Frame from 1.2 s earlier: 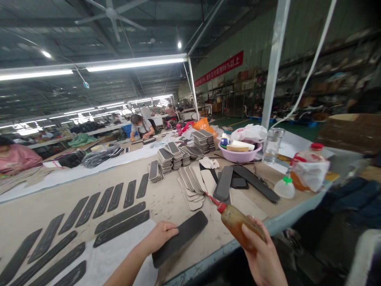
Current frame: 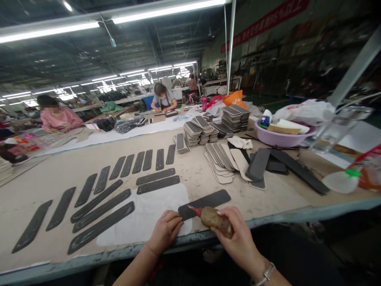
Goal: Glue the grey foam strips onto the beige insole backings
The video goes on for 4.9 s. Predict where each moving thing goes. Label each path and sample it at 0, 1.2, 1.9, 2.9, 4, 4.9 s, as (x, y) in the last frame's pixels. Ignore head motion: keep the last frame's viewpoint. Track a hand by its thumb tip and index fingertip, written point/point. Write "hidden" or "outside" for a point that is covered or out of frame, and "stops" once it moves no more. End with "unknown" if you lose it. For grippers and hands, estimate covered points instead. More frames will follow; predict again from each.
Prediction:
amber glue bottle with red nozzle: (214, 220) (243, 208) (207, 223) (205, 221) (247, 204) (214, 223)
right hand: (217, 227)/(219, 215) (243, 211)/(246, 202) (210, 231)/(209, 217) (207, 228)/(208, 215) (247, 208)/(252, 199) (217, 230)/(218, 217)

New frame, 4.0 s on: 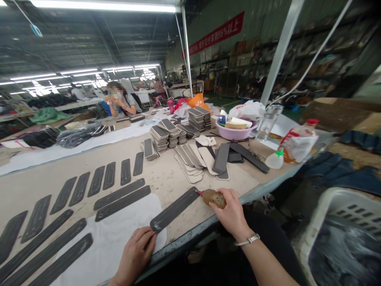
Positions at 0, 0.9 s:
amber glue bottle with red nozzle: (213, 199) (184, 228)
right hand: (214, 202)/(217, 192) (188, 234)/(187, 220)

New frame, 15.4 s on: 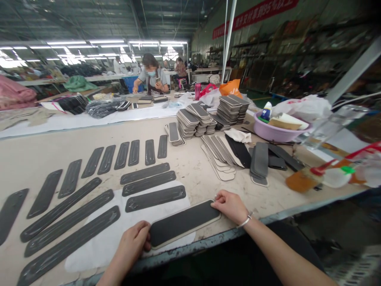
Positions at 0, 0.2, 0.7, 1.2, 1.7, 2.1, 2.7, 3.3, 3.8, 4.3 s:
left hand: (151, 224)/(152, 235) (154, 225)/(152, 235) (155, 226)/(151, 236) (156, 226)/(151, 237) (155, 226)/(151, 231) (152, 229)/(151, 227) (152, 227)/(150, 227) (151, 229)/(151, 226) (150, 228)/(150, 226) (151, 229)/(151, 223)
right hand: (214, 204)/(216, 201) (214, 204)/(216, 202) (215, 204)/(216, 201) (214, 204)/(214, 200) (214, 204)/(215, 201) (214, 205)/(215, 202) (215, 204)/(214, 200) (218, 201)/(220, 184) (163, 268)/(162, 229) (205, 225)/(204, 200)

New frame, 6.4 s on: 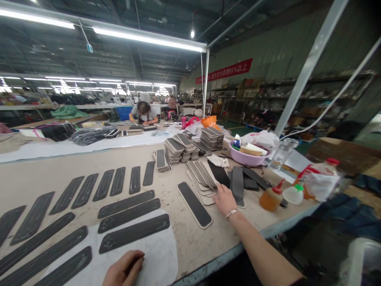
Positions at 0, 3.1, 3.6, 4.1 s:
grey foam strip: (45, 258) (142, 240) (148, 254) (155, 273)
beige insole backing: (208, 178) (166, 258) (169, 256) (190, 258)
right hand: (216, 195)/(216, 184) (202, 231)/(195, 229) (200, 222)/(196, 217) (196, 226)/(196, 221)

